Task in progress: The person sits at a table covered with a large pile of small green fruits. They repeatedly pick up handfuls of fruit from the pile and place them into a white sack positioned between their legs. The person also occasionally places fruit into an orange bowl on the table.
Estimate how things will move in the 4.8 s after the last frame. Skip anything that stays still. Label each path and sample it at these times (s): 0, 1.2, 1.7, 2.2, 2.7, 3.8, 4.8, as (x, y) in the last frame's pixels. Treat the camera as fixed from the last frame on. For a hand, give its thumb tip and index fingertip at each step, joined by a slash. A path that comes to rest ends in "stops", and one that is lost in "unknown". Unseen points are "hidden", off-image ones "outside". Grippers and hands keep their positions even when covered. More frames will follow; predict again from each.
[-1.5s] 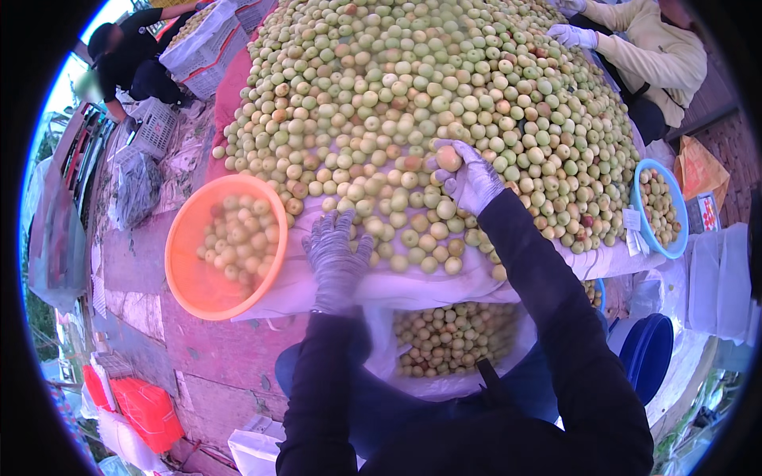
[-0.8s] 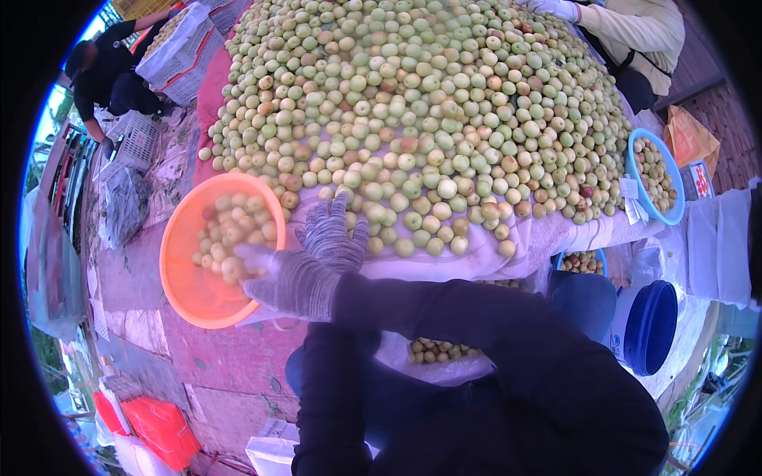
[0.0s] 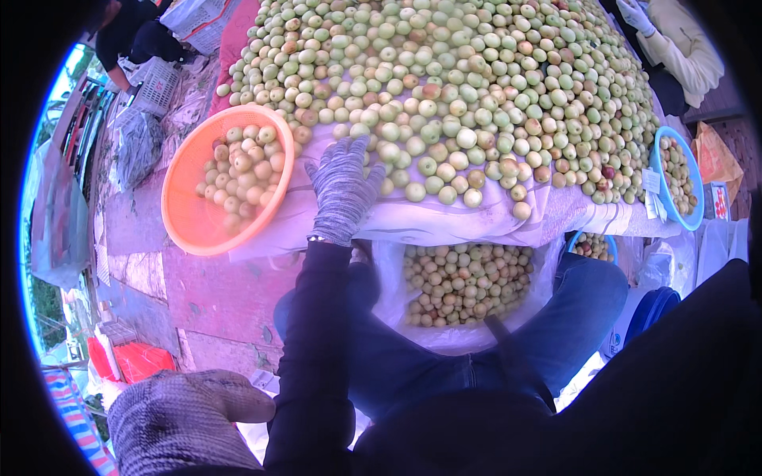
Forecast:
olive-yellow plum: hidden (541, 172) (552, 171) (551, 204) (549, 198) (546, 191) (530, 171)
peach-tinted plum: hidden (512, 214) (512, 214) (512, 214) (520, 173) hidden hidden
left hand: (378, 170)/(361, 137) (440, 209)/(443, 172) (483, 188)/(489, 174) (502, 207)/(500, 189) (516, 186)/(515, 163) (224, 162)/(210, 151) (535, 135)/(529, 120)
right hand: (414, 366)/(347, 333) (496, 176)/(502, 146) (559, 162)/(547, 162) (562, 186)/(543, 188) (559, 186)/(535, 187) (550, 179)/(544, 173) (543, 169)/(527, 161)

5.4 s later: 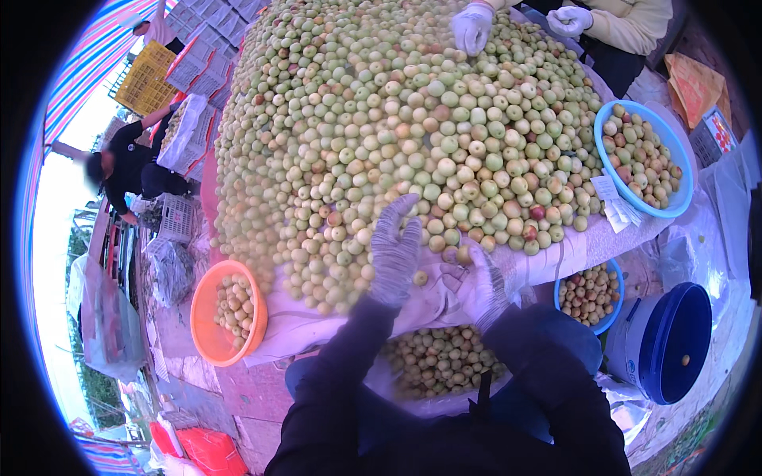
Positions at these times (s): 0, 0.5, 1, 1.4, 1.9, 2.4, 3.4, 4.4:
olive-yellow plum: (466, 255) (451, 253) (455, 253) (461, 239) (480, 229) (481, 229) (430, 247) (697, 347)
pale yellow plum: hidden hidden hidden (374, 201) (480, 253) (480, 252) (441, 268) hidden
yellowish plum: hidden hidden hidden hidden hidden (465, 99) (221, 349) hidden
left hand: (416, 222)/(411, 197) (365, 173)/(350, 165) (349, 168)/(343, 153) (365, 163)/(387, 180) (432, 119)/(438, 101) (468, 103)/(467, 92) (268, 291)/(259, 276) (354, 302)/(358, 288)
right hand: (471, 249)/(458, 245) (460, 245)/(449, 238) (463, 242)/(445, 244) (471, 229)/(453, 227) (495, 219)/(474, 215) (496, 219)/(477, 217) (446, 242)/(418, 237) (709, 351)/(693, 332)

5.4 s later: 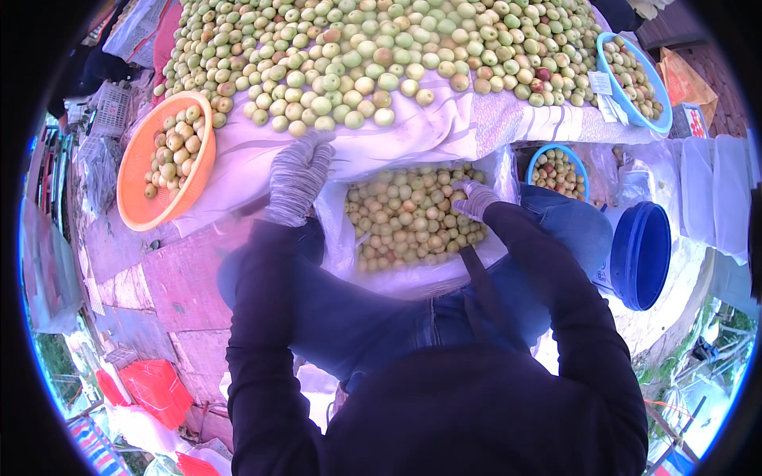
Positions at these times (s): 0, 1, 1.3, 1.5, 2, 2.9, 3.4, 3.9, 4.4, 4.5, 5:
yellow-brown plum: hidden hidden hidden hidden hidden hidden (417, 80) (466, 97) hidden hidden hidden
left hand: (327, 152)/(331, 141) (374, 261)/(371, 242) (319, 135)/(305, 116) (346, 111)/(333, 73) (370, 155)/(357, 109) (315, 128)/(313, 109) (300, 76)/(298, 64) (343, 87)/(335, 57) (308, 111)/(308, 90) (297, 112)/(294, 90) (246, 127)/(240, 112)
right hand: (450, 204)/(457, 184) (468, 231)/(463, 216) (455, 147)/(454, 128) (430, 100)/(435, 71) (392, 114)/(386, 71) (410, 100)/(408, 78) (413, 88)/(412, 72) (480, 84)/(463, 81) (611, 155)/(614, 140) (533, 120)/(532, 97) (395, 70)/(400, 63)

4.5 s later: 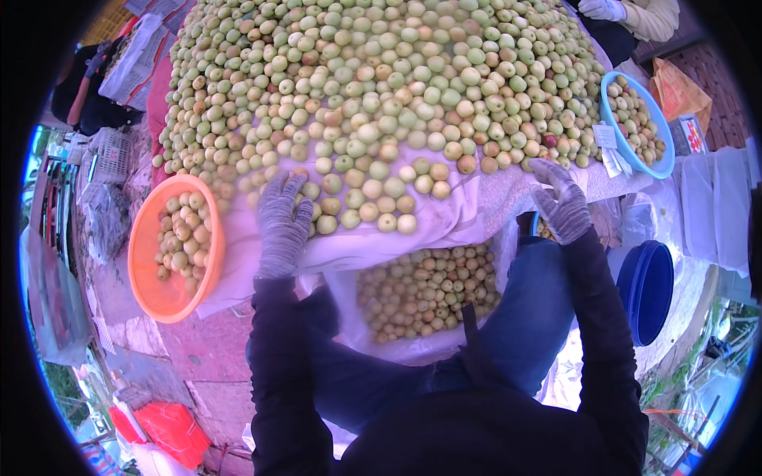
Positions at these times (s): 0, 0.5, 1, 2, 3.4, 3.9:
pale green plum: hidden hidden hidden hidden (365, 174) (326, 184)
left hand: (303, 200)/(298, 177) (253, 216)/(245, 199) (280, 214)/(271, 191) (381, 166)/(364, 154) (300, 220)/(290, 194) (272, 221)/(257, 203)
right hand: (539, 196)/(539, 170) (400, 153)/(404, 142) (350, 143)/(356, 135) (445, 157)/(439, 149) (358, 173)/(357, 174) (311, 169)/(308, 189)

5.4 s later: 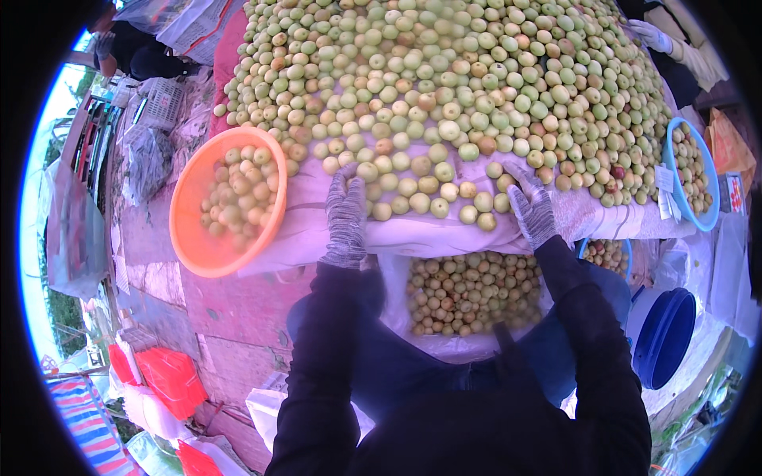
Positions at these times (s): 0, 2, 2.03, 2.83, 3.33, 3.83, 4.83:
left hand: (357, 178)/(355, 165) (394, 203)/(383, 173) (391, 199)/(381, 170) (411, 138)/(407, 115) (467, 168)/(467, 137) (366, 130)/(348, 100) (351, 105)/(342, 93)
right hand: (509, 190)/(509, 165) (500, 88)/(486, 70) (499, 89)/(485, 73) (657, 246)/(674, 230) (493, 201)/(502, 153) (518, 183)/(526, 144) (497, 197)/(498, 171)

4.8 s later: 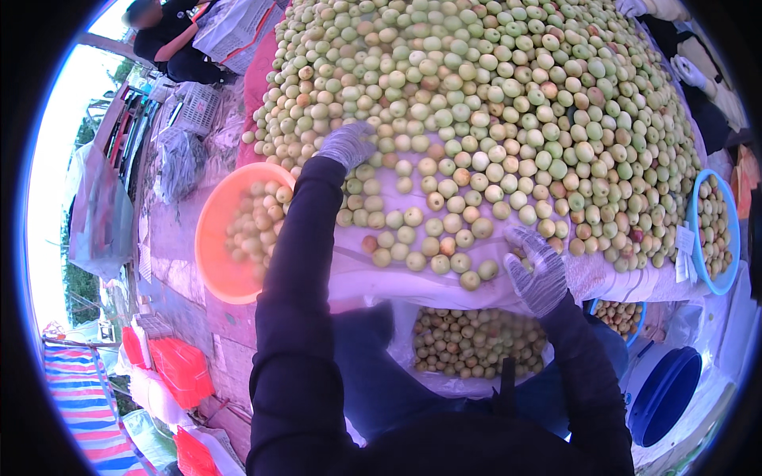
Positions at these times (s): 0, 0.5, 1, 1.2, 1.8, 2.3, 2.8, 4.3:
handful of green plums: hidden (440, 212) (513, 268) (518, 260) (518, 262) (525, 263) (524, 262) hidden
left hand: (375, 146)/(368, 131) (446, 224)/(442, 192) (321, 126)/(309, 115) (400, 162)/(401, 155) (350, 116)/(347, 98) (321, 137)/(321, 127) (348, 131)/(347, 126) (388, 118)/(381, 114)
right hand: (505, 261)/(510, 233) (517, 242)/(484, 241) (513, 253)/(499, 241) (532, 234)/(495, 229) (540, 236)/(513, 242) (544, 235)/(513, 233) (545, 234)/(513, 237) (572, 218)/(547, 201)

